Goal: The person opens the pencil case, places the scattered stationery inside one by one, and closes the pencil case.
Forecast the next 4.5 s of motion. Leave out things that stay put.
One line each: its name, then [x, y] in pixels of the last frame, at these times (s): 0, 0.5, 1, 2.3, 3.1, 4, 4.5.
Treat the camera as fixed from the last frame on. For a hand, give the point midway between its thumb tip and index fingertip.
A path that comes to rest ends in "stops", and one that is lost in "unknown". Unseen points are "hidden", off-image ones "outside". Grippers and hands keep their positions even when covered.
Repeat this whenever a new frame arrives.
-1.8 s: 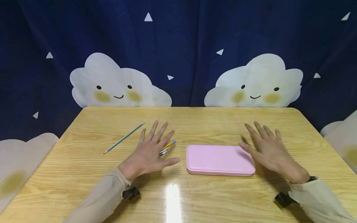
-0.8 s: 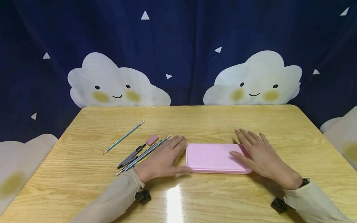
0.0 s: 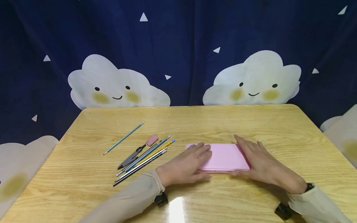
left hand: [213, 165] [220, 165] [226, 167] [231, 166] [229, 163] [223, 163] [220, 154]
right hand: [234, 154] [236, 156] [236, 156] [242, 163] [240, 161] stops

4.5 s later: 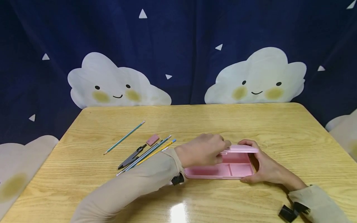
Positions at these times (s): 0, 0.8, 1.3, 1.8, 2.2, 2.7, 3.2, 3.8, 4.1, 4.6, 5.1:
pink pencil case: [221, 162] [218, 158] [217, 156] [216, 153] stops
left hand: [222, 155] [219, 139] [217, 133] [216, 127] [214, 122] [209, 121] [205, 125] [205, 128] [205, 126] [203, 122] [204, 120]
right hand: [242, 160] [241, 159] [244, 155] [244, 155] [245, 154] [245, 155] [244, 155] [242, 157] [241, 157] [242, 151] [245, 144]

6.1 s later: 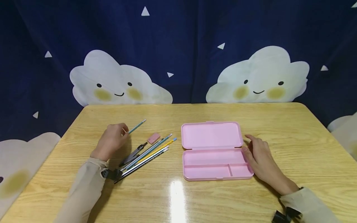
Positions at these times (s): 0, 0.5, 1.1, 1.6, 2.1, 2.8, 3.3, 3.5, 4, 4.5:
teal pencil: [131, 132] [126, 135] [126, 134] [126, 134] [129, 133] [145, 131] [156, 133] [161, 135] [177, 139] [188, 143]
left hand: [129, 132] [121, 142] [120, 142] [120, 140] [120, 139] [136, 137] [143, 140] [150, 140] [165, 142] [176, 145]
right hand: [246, 140] [251, 150] stops

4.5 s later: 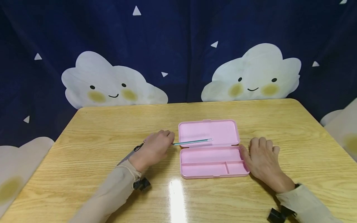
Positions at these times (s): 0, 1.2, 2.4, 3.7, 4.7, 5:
teal pencil: [184, 143] [205, 154] [212, 160] stops
left hand: [172, 145] [191, 152] [197, 159] [202, 158] [177, 147] [162, 144]

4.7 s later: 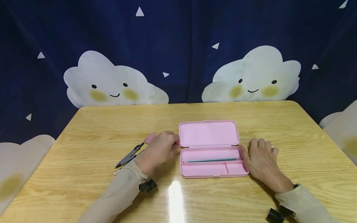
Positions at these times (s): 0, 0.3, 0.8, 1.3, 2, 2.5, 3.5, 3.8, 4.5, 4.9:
yellow pencil with blue eraser: [156, 149] [156, 149] [156, 149] [156, 149] [156, 149] [160, 144] [164, 146] [167, 146] [170, 147] [172, 148]
left hand: [177, 147] [163, 143] [151, 148] [153, 148] [152, 147] [152, 145] [156, 146] [159, 148] [165, 148] [167, 147]

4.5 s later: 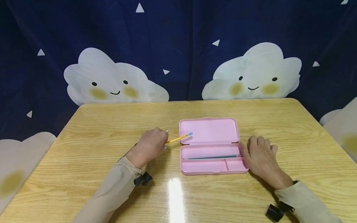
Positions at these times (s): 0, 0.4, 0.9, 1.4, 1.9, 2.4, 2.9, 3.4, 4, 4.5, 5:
yellow pencil with blue eraser: [170, 142] [173, 143] [175, 145] [179, 147] [186, 146] [192, 149] [202, 152] [207, 154] [210, 155] stops
left hand: [165, 145] [167, 144] [168, 146] [172, 147] [179, 146] [185, 150] [194, 152] [200, 154] [203, 154] stops

